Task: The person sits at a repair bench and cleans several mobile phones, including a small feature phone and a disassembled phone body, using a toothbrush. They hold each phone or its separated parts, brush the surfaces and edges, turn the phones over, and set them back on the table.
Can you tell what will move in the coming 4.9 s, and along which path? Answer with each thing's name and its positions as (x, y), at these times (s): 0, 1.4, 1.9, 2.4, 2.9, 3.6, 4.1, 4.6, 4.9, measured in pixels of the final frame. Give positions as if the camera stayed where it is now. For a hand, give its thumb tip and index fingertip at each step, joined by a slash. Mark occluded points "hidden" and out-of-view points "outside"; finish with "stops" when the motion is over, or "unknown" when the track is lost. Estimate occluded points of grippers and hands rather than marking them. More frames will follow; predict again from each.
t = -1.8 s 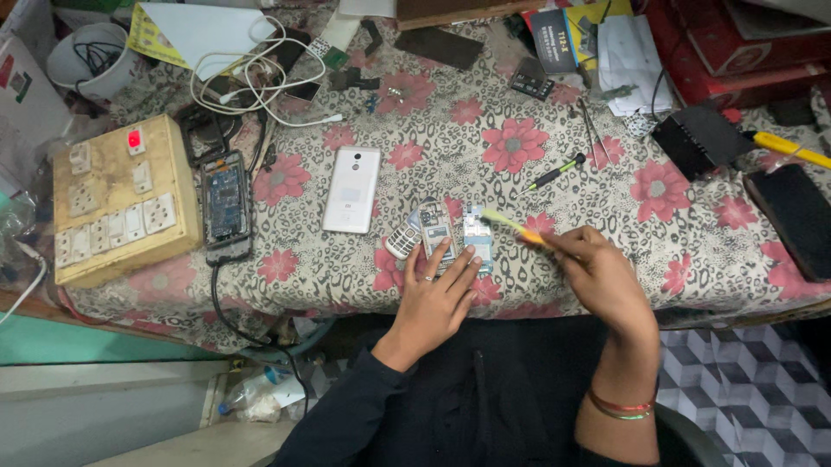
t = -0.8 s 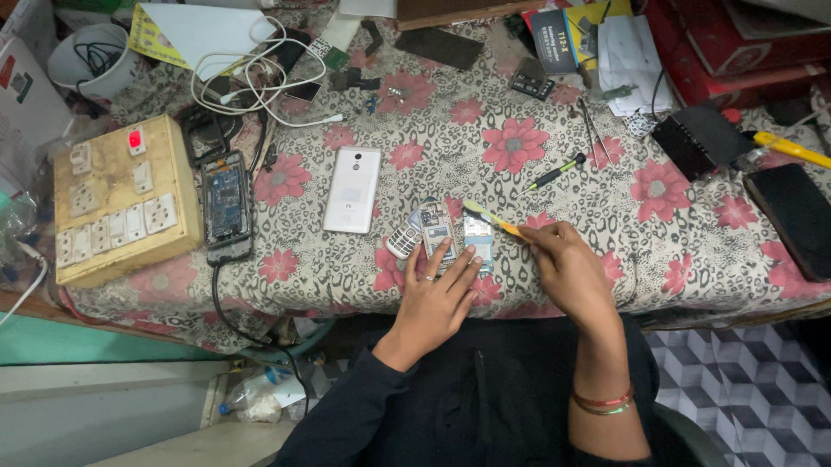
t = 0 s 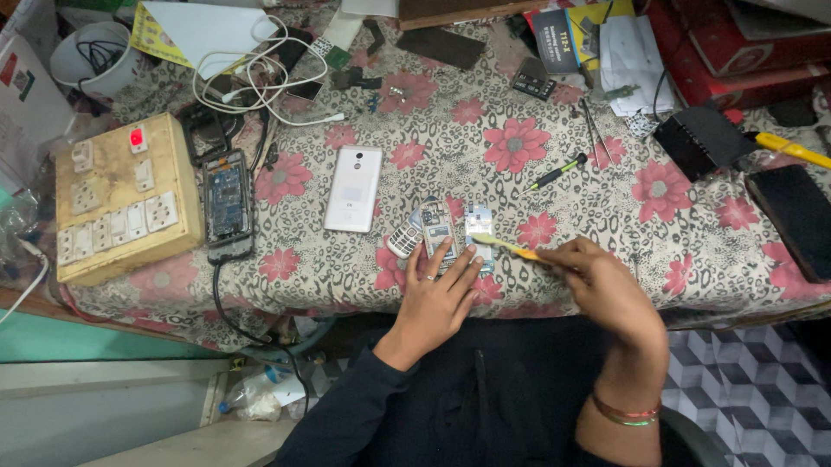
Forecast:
yellow-green and orange toothbrush: (523, 252) (530, 274) (531, 270) (522, 269) (524, 271) (532, 247) (539, 224) (531, 239) (537, 226)
right hand: (557, 273)/(540, 251) (568, 289)/(548, 270) (570, 286)/(547, 263) (561, 282)/(540, 263) (565, 283)/(543, 265) (569, 266)/(550, 244) (569, 248)/(557, 228) (567, 257)/(552, 234) (564, 244)/(555, 225)

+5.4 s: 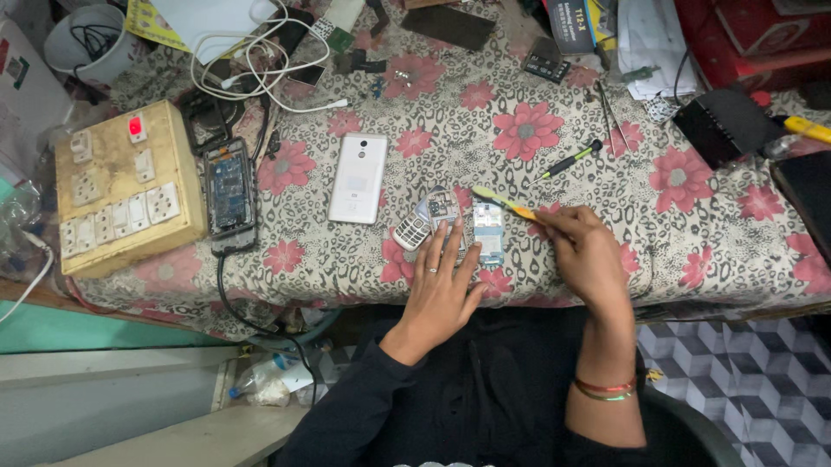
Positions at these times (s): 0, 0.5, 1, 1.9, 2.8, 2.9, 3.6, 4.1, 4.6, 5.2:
yellow-green and orange toothbrush: (522, 211) (531, 231) (538, 225) (536, 225) (537, 214) (537, 213) (531, 215) (534, 217) (531, 219) (541, 227)
beige feature phone rear housing: (445, 219) (445, 219) (445, 219) (446, 222) (407, 220) (404, 218) (415, 219) (423, 217) stops
left hand: (484, 286)/(477, 244) (484, 287)/(477, 243) (484, 286)/(477, 244) (485, 287)/(478, 247) (457, 265)/(444, 234) (452, 262)/(442, 232) (423, 256)/(421, 230) (413, 253)/(410, 223) (483, 288)/(486, 245) (487, 288)/(489, 245)
right hand: (554, 231)/(542, 214) (567, 250)/(549, 227) (575, 246)/(559, 226) (579, 249)/(558, 224) (568, 230)/(556, 213) (568, 231)/(556, 213) (563, 232)/(551, 213) (564, 233)/(552, 214) (563, 237)/(550, 219) (580, 246)/(558, 223)

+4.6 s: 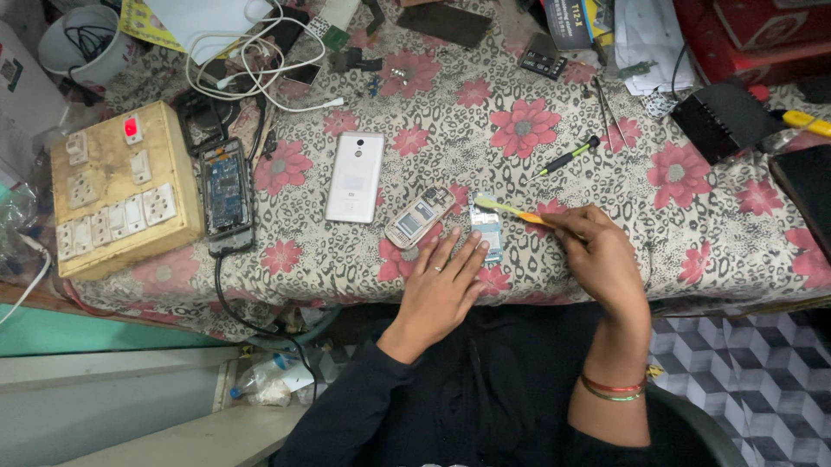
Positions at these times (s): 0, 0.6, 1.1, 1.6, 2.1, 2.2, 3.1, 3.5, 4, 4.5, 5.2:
yellow-green and orange toothbrush: (528, 217) (538, 224) (541, 220) (527, 213) (534, 208) (524, 214) (538, 218) (540, 229) (549, 249) (542, 254) (559, 261)
right hand: (560, 235)/(547, 216) (578, 243)/(555, 220) (577, 235)/(562, 219) (558, 227)/(546, 210) (563, 225)/(552, 207) (552, 231)/(539, 212) (575, 241)/(554, 217) (578, 247)/(558, 225) (587, 264)/(564, 243) (580, 267)/(558, 247) (596, 272)/(571, 250)

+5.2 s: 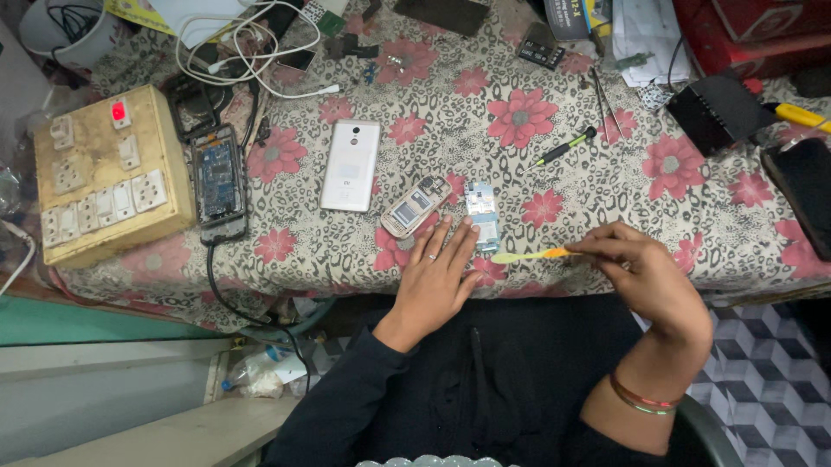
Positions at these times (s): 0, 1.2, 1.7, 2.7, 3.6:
yellow-green and orange toothbrush: (553, 253) (549, 247) (550, 244) (531, 242) (533, 224)
left hand: (479, 275)/(472, 226) (476, 276)/(472, 230) (474, 277)/(485, 247) (474, 276)/(488, 251) (462, 270)/(454, 269)
right hand: (589, 264)/(565, 242) (582, 258)/(563, 239) (585, 256)/(568, 237) (565, 253)/(549, 236) (566, 240)/(550, 220)

